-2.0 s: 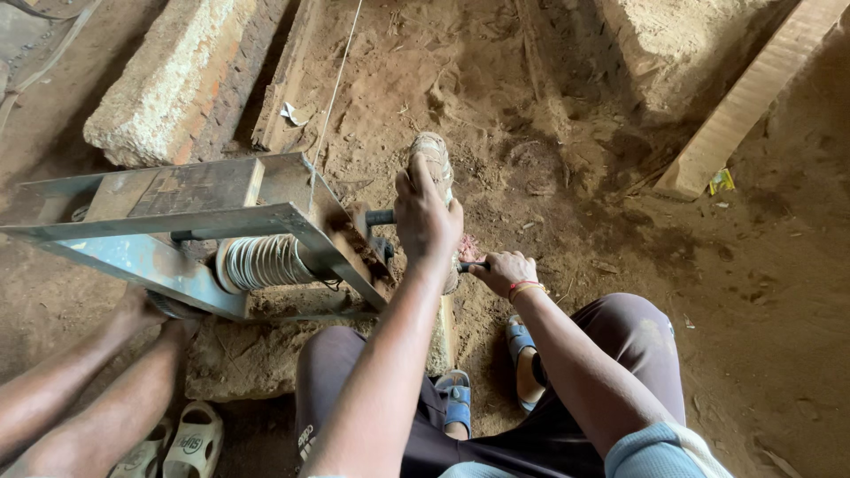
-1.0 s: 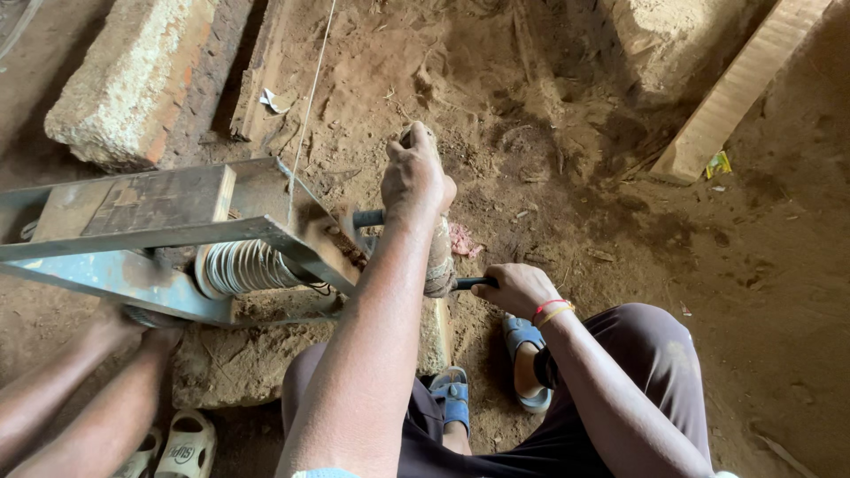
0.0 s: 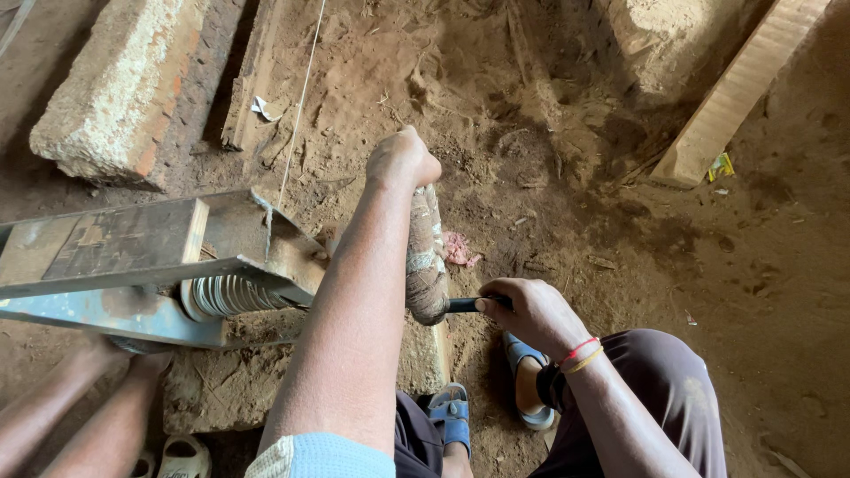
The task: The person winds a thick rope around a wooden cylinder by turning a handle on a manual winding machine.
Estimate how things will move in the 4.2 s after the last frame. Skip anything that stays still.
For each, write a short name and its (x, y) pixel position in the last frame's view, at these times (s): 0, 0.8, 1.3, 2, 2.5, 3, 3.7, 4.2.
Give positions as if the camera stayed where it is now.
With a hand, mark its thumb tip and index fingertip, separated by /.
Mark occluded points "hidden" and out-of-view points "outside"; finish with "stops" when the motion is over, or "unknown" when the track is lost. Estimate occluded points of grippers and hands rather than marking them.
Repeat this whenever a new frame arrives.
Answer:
left hand: (416, 174)/(400, 142) (428, 169)/(421, 167) (448, 127)/(414, 135) (430, 324)/(428, 289) (427, 300)/(433, 285) (421, 283)/(433, 286) (412, 318)/(422, 282) (414, 311)/(425, 286)
right hand: (479, 306)/(483, 296) (544, 264)/(516, 262) (559, 251)/(528, 249) (568, 226)/(531, 225) (530, 187)/(512, 199) (515, 158)/(507, 182) (505, 119)/(498, 149) (502, 98)/(497, 130)

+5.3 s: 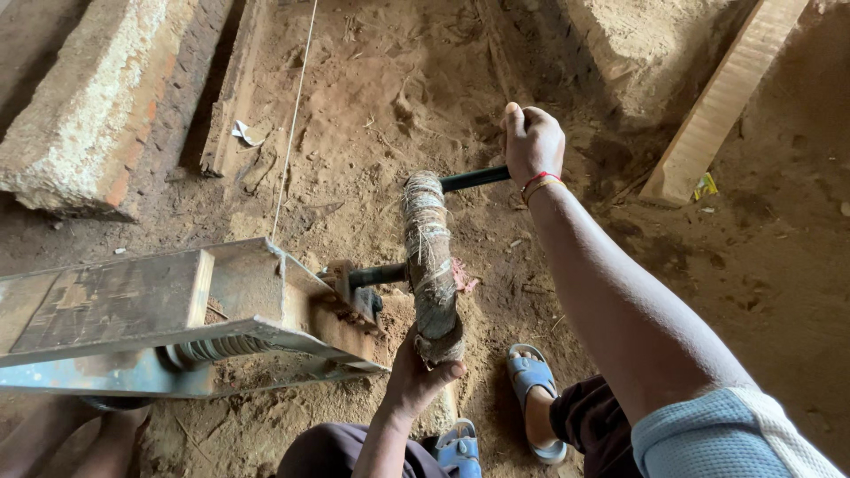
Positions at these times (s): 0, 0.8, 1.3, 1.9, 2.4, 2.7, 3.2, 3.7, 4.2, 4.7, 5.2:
left hand: (456, 374)/(445, 315) (456, 336)/(452, 334) (455, 325)/(446, 296) (454, 312)/(399, 271) (479, 285)/(393, 240) (460, 267)/(398, 217) (442, 240)/(392, 186) (442, 221)/(397, 179) (449, 212)/(392, 169) (447, 202)/(420, 190) (461, 273)/(423, 212)
right hand: (511, 103)/(504, 129) (451, 184)/(471, 161) (451, 187)/(467, 175) (449, 186)/(467, 178) (448, 189)/(465, 183) (450, 197)/(465, 191) (453, 217)/(467, 200) (455, 240)/(467, 219) (460, 254)/(473, 235) (462, 262)/(475, 253) (460, 268)/(471, 256)

